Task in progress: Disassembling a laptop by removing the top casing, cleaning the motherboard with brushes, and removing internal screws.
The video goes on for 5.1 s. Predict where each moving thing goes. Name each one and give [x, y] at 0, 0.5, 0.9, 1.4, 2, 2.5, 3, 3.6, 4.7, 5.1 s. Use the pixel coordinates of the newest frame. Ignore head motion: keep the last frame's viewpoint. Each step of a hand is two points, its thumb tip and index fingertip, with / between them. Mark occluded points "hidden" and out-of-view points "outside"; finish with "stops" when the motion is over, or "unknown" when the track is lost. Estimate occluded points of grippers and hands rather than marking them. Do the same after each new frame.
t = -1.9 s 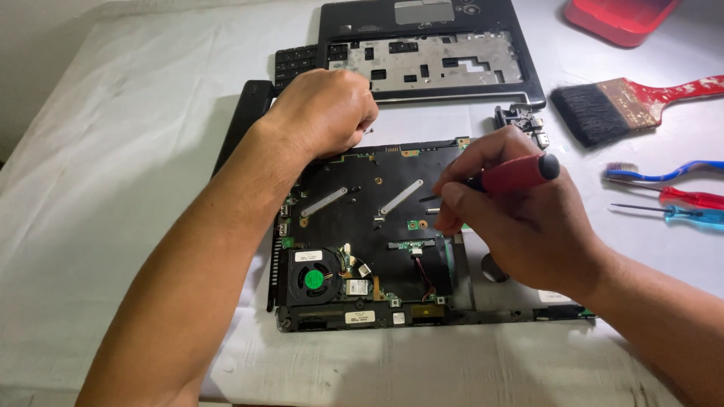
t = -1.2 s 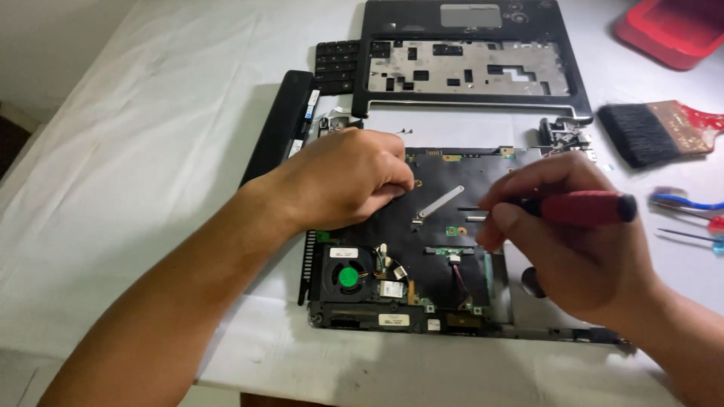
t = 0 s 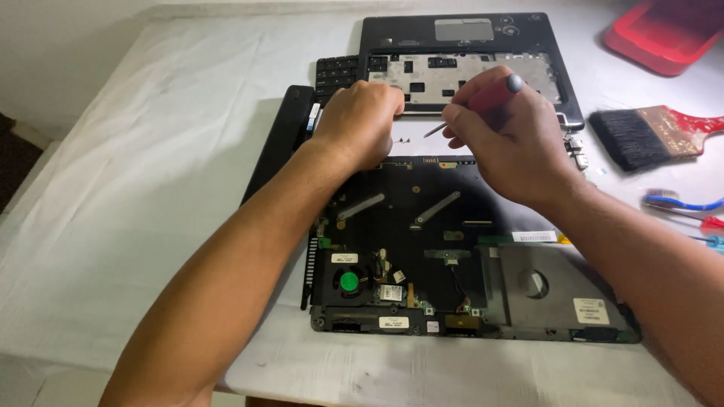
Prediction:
red-handled screwdriver: [482, 103] [463, 114] [463, 117] [485, 111] [488, 162] [460, 179] [472, 168] [493, 136] [470, 173] [471, 176]
left hand: [365, 128]/[389, 132] [372, 124]/[398, 127] [371, 126]/[393, 133] [385, 165]/[393, 168] [391, 191]/[400, 193] [391, 199]/[389, 202] [390, 181]/[387, 189] [381, 124]/[392, 136] [383, 212]/[387, 213] [389, 199]/[382, 205]
right hand: [449, 109]/[460, 106] [428, 124]/[444, 111] [429, 126]/[443, 112] [460, 134]/[463, 107] [465, 181]/[464, 163] [441, 198]/[442, 176] [446, 186]/[451, 163] [466, 150]/[476, 132] [446, 191]/[456, 174] [451, 191]/[460, 167]

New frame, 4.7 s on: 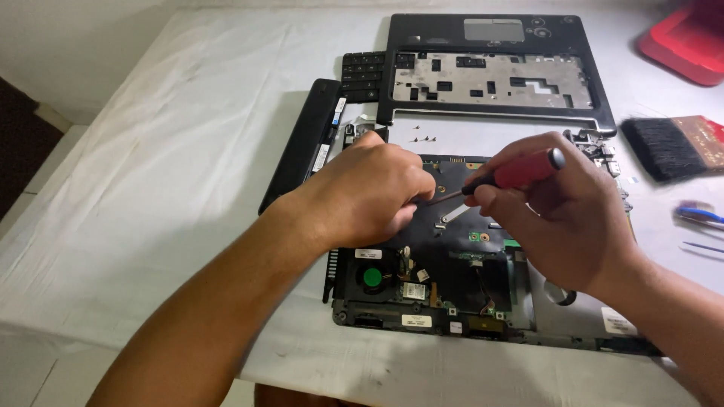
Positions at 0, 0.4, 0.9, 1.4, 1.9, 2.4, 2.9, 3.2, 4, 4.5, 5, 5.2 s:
red-handled screwdriver: [509, 175] [509, 178] [526, 147] [519, 147] [548, 167] [539, 212] [541, 213] [550, 180] [549, 184] [556, 225] [561, 238] [557, 238]
left hand: [411, 210]/[415, 211] [417, 198]/[410, 204] [415, 108]/[418, 133] [413, 121]/[413, 143] [450, 189]/[448, 190] [437, 238]/[438, 238] [441, 221]/[435, 217] [429, 118]/[427, 132] [443, 142]/[440, 144] [427, 244]/[417, 247] [385, 228]/[391, 237] [361, 208]/[370, 221]
right hand: [482, 193]/[494, 175] [487, 193]/[498, 169] [497, 158]/[513, 132] [500, 163]/[506, 137] [520, 188]/[546, 148] [517, 227]/[541, 190] [517, 226]/[541, 190] [528, 195]/[550, 164] [535, 196]/[554, 164] [537, 228]/[560, 195] [540, 240]/[565, 199] [538, 241]/[564, 197]

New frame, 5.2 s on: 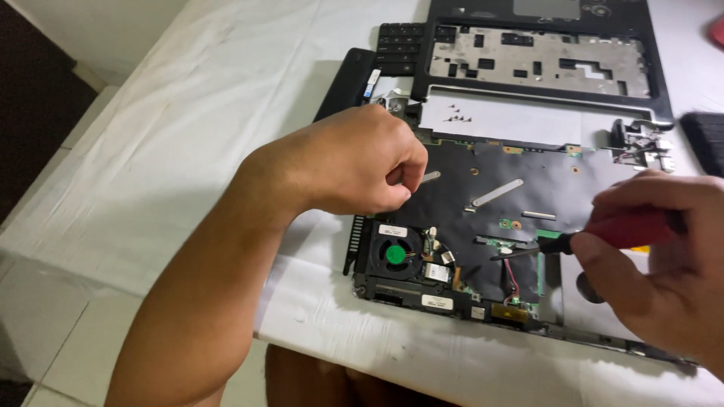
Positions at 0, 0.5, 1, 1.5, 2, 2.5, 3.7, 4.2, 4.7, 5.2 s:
red-handled screwdriver: [605, 235] [601, 217] [607, 208] [604, 204] [606, 206] [609, 203] [609, 202] [611, 202] [608, 206] [598, 210]
left hand: [394, 186]/[403, 200] [348, 159]/[367, 180] [358, 143]/[376, 160] [462, 205]/[460, 207] [485, 249]/[487, 257] [450, 213]/[443, 218] [502, 236]/[501, 241] stops
right hand: [583, 237]/[619, 191] [577, 231]/[612, 186] [602, 217]/[611, 192] [579, 216]/[629, 174] [585, 213]/[624, 176] [601, 211]/[603, 198] [590, 220]/[641, 172] [591, 221]/[642, 172] [593, 226]/[651, 181] [585, 228]/[632, 184]

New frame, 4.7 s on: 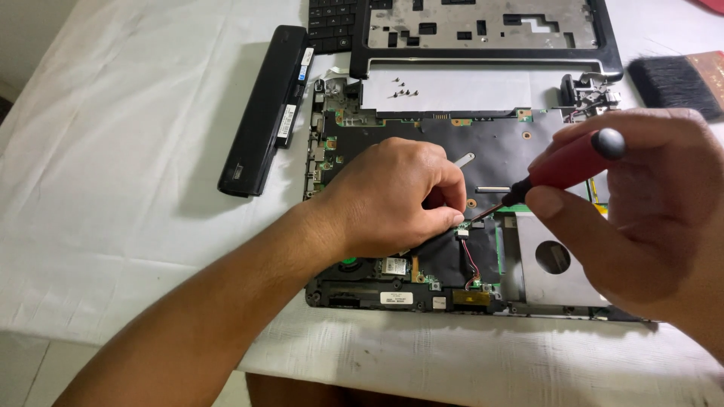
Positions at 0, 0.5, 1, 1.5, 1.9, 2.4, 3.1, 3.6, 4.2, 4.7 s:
red-handled screwdriver: [554, 173] [545, 178] [551, 177] [550, 196] [542, 193] [540, 192] [540, 184] [540, 183] hidden hidden
left hand: [455, 216]/[455, 219] [457, 216]/[454, 219] [457, 217]/[453, 218] [367, 213]/[371, 223] [396, 228]/[383, 229] [367, 162]/[393, 155] [349, 130]/[354, 134] [299, 149]/[306, 169] [316, 157]/[311, 167] [318, 155]/[315, 168]
right hand: [542, 196]/[594, 141] [535, 199]/[576, 146] [542, 201]/[595, 143] [537, 209]/[568, 126] [526, 208]/[563, 128] [528, 206]/[562, 128] [517, 211]/[530, 163] [509, 210]/[511, 191] [483, 397]/[452, 378] [528, 403]/[489, 393]

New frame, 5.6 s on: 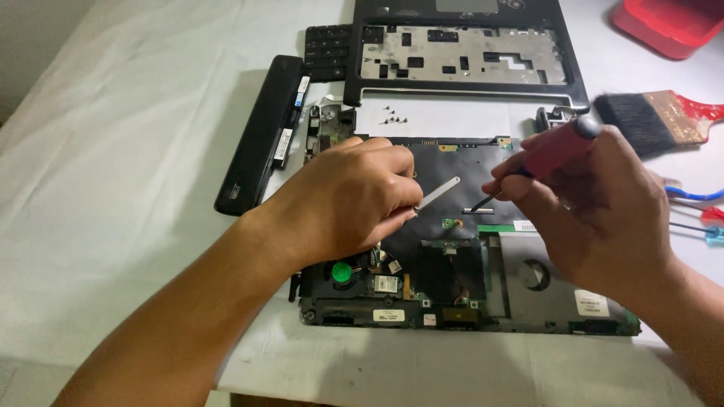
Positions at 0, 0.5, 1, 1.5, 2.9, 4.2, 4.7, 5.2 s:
red-handled screwdriver: [543, 158] [504, 213] [560, 209] [534, 206] [508, 228] [513, 228] [518, 227] [510, 228]
left hand: [410, 214]/[398, 212] [405, 215]/[385, 217] [403, 219]/[387, 219] [382, 188]/[382, 226] [409, 210]/[403, 213] [395, 220]/[393, 224] [375, 249]/[374, 261] [398, 262]/[386, 264]
right hand: [511, 182]/[531, 160] [479, 225]/[486, 199] [519, 221]/[536, 179] [497, 217]/[505, 193] [470, 243]/[484, 215] [472, 240]/[488, 209] [477, 239]/[494, 211] [487, 261]/[504, 238]

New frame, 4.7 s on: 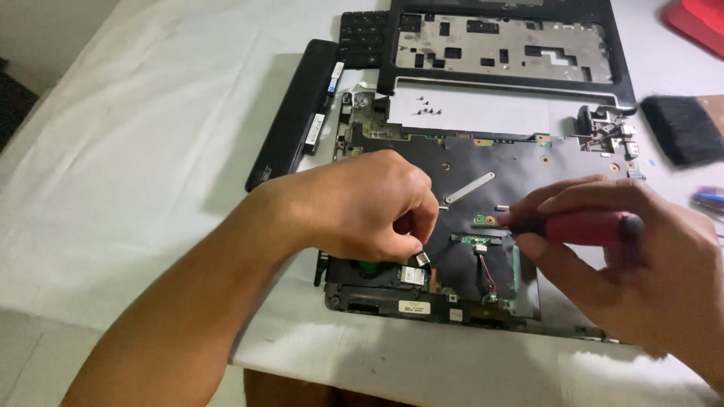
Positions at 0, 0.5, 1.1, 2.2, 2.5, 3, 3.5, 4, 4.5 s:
red-handled screwdriver: [568, 228] [556, 230] [596, 195] [551, 231] [552, 231] [545, 232] [557, 238] [643, 231] [596, 232]
left hand: [410, 241]/[408, 253] [433, 256]/[421, 257] [463, 294]/[456, 301] [455, 293]/[446, 299] [456, 295]/[444, 300] [454, 294]/[442, 299] [454, 289]/[441, 300] [468, 283]/[506, 288] [464, 289]/[487, 291]
right hand: [521, 238]/[543, 211] [529, 262]/[549, 239] [554, 236]/[610, 166] [523, 277]/[541, 199] [522, 274]/[543, 201] [515, 273]/[539, 199] [525, 272]/[550, 197] [588, 251]/[595, 197] [575, 260]/[584, 231]

